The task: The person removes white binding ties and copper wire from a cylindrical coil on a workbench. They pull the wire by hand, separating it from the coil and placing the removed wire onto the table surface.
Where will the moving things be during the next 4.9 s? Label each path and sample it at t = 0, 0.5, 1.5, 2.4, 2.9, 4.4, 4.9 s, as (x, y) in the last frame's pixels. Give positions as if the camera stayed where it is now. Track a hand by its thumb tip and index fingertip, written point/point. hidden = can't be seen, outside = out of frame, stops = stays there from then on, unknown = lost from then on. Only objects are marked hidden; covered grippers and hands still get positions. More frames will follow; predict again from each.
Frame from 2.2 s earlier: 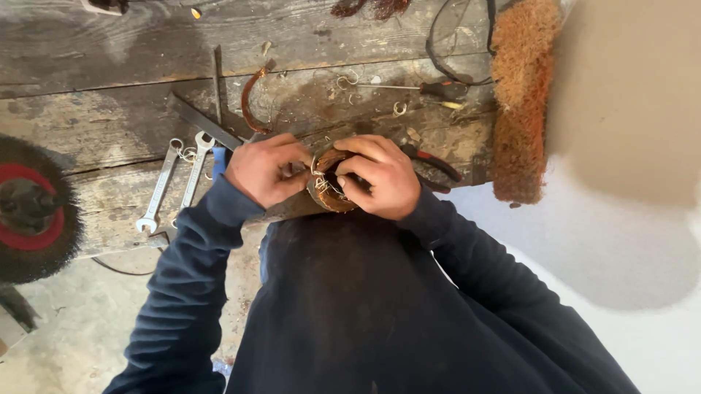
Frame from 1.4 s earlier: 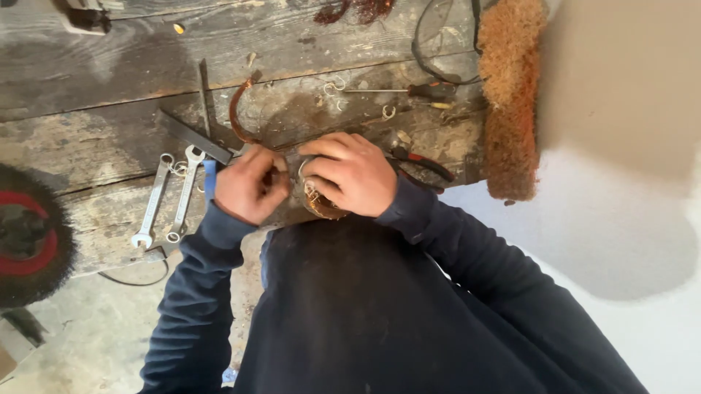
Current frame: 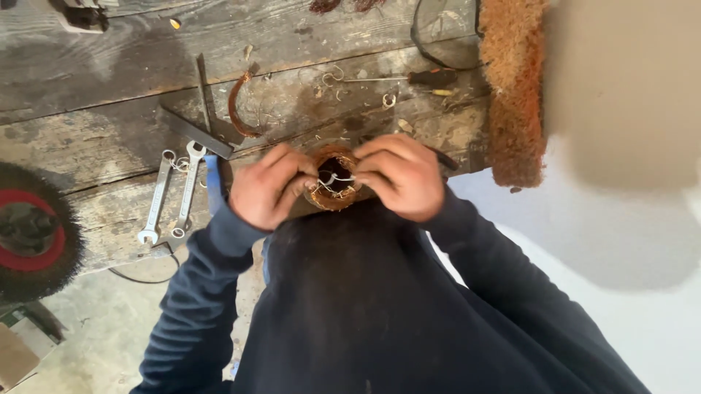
bunch of white binding ties: (329, 184) (268, 214) (376, 152) (334, 175) (323, 167) (284, 198) (295, 176)
left hand: (313, 181)/(312, 173) (260, 208)/(257, 202) (321, 201)/(299, 154) (303, 198)/(309, 167) (351, 208)/(306, 147) (318, 239)/(275, 161) (292, 182)/(294, 163)
right hand: (361, 177)/(363, 171) (305, 204)/(308, 181) (373, 166)/(379, 159) (345, 201)/(351, 196) (333, 188)/(336, 183) (299, 216)/(295, 205) (363, 196)/(375, 191)

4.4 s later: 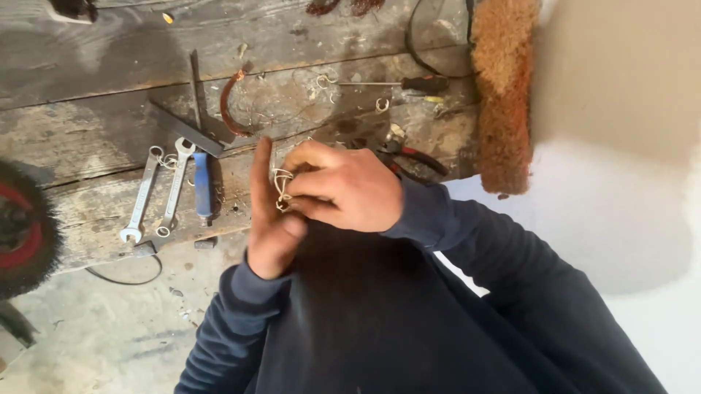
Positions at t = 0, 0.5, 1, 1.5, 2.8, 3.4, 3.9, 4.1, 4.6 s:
bunch of white binding ties: (282, 188) (291, 168) (300, 167) (298, 174) (273, 186) (284, 201) (280, 186) stops
left hand: (316, 232)/(272, 149) (287, 173)/(290, 154) (309, 181)/(306, 157) (312, 184)/(311, 157) (257, 164)/(270, 158) (277, 180)/(287, 173) (297, 191)/(298, 173) (302, 192)/(301, 173) (300, 192)/(296, 176)
right hand: (296, 207)/(293, 196) (358, 191)/(371, 186) (350, 161)/(344, 152) (367, 195)/(374, 192) (342, 203)/(339, 188) (337, 184)/(337, 181) (344, 176)/(338, 167) (340, 175)/(340, 171) (347, 185)/(343, 184)

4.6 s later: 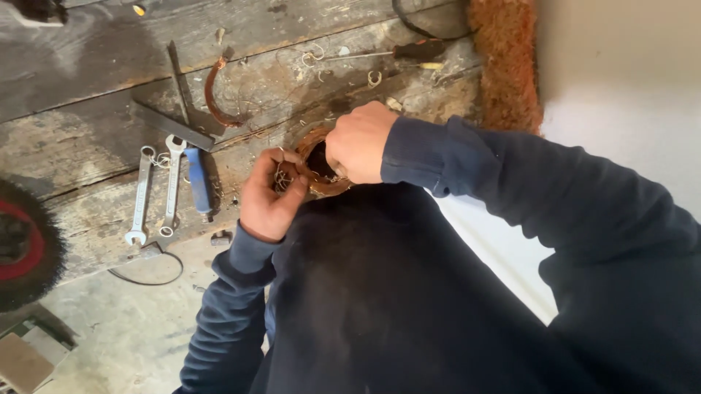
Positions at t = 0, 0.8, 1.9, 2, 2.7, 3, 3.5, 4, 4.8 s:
cylindrical copper-wound stator coil: (322, 161) (318, 159) (325, 154) (328, 158) (321, 159) (319, 156) (307, 158) (324, 163) (324, 163)
bunch of white binding ties: (282, 177) (289, 179) (285, 171) (285, 173) (283, 186) (285, 184) (286, 187) (312, 128) (302, 62)
left hand: (300, 181)/(294, 165) (318, 188)/(287, 137) (295, 175)/(292, 155) (299, 180)/(294, 159) (279, 180)/(285, 173) (283, 181)/(288, 173) (281, 184)/(286, 175) (311, 138)/(313, 117) (251, 152)/(247, 141)
right hand: (348, 167)/(345, 167) (324, 150)/(320, 142) (324, 168)/(333, 155) (339, 139)/(343, 135) (331, 173)/(332, 172) (322, 173)/(333, 163) (312, 141)/(318, 132) (328, 128)/(325, 116) (377, 158)/(373, 145)

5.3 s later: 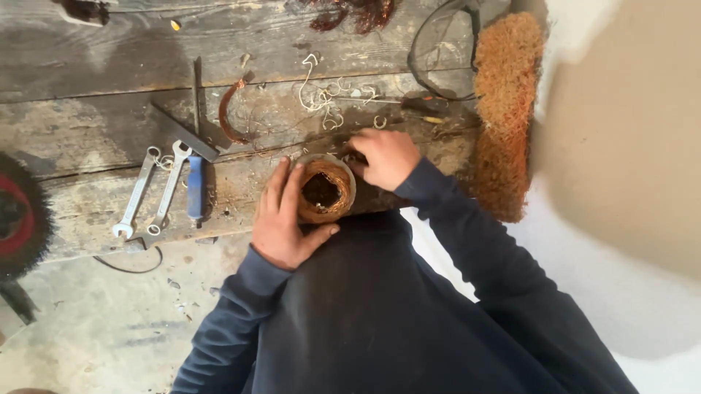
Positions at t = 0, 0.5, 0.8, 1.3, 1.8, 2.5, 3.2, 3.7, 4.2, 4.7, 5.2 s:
cylindrical copper-wound stator coil: (323, 190) (328, 192) (333, 211) (327, 208) (323, 209) (314, 214) (321, 213) (327, 211) stops
small tangle of white binding tie: (353, 154) (336, 33) stops
large bundle of copper wire strands: hidden hidden hidden hidden hidden hidden hidden (368, 229) (354, 235) (389, 177) (652, 158)
left hand: (333, 230)/(296, 163) (342, 217)/(323, 158) (334, 244)/(345, 171) (345, 242)/(301, 175) (342, 239)/(301, 173) (334, 233)/(306, 174) (332, 236)/(321, 181) (332, 243)/(318, 177) (337, 240)/(311, 174) (343, 243)/(316, 177) (325, 238)/(322, 228)
right hand: (354, 164)/(351, 148) (349, 186)/(341, 139) (352, 240)/(322, 151) (337, 226)/(315, 175) (329, 234)/(318, 210) (326, 239)/(333, 223) (310, 235)/(325, 232) (391, 205)/(407, 213) (360, 247)/(330, 215) (355, 202)/(375, 215) (658, 166)/(633, 139)

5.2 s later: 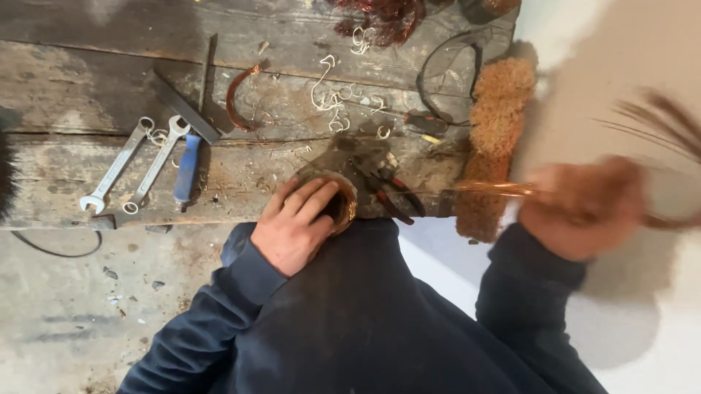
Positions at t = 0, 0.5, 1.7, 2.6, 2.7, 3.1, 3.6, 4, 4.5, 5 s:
large bundle of copper wire strands: (608, 197) (436, 126) (281, 137) (275, 142) stops
left hand: (326, 232)/(324, 221) (267, 164)/(257, 170) (263, 158)/(259, 117) (335, 245)/(320, 170) stops
right hand: (622, 200)/(604, 178) (406, 105)/(402, 104) (405, 122)/(396, 103) (347, 239)/(332, 180) (346, 236)/(332, 179) (352, 238)/(345, 189) (333, 220)/(339, 221) (334, 223)/(343, 223) (344, 217)/(356, 213) (344, 224)/(345, 218)

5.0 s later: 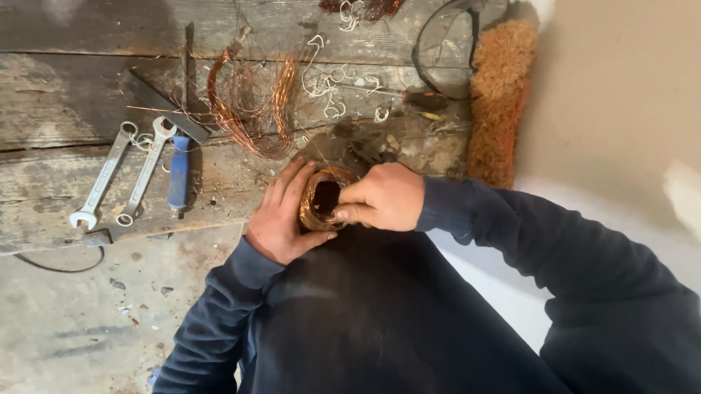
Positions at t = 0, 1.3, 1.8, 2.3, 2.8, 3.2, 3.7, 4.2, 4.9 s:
small bundle of copper wire strands: hidden hidden hidden hidden hidden (339, 218) (343, 218) (292, 101) (276, 119)
right hand: (340, 214)/(340, 207) (258, 129)/(260, 108) (337, 229)/(331, 204) (320, 212)/(326, 204) (319, 214)/(327, 209) (332, 242)/(336, 214) (342, 223)/(337, 215) (303, 125)/(297, 105) (345, 227)/(339, 211)

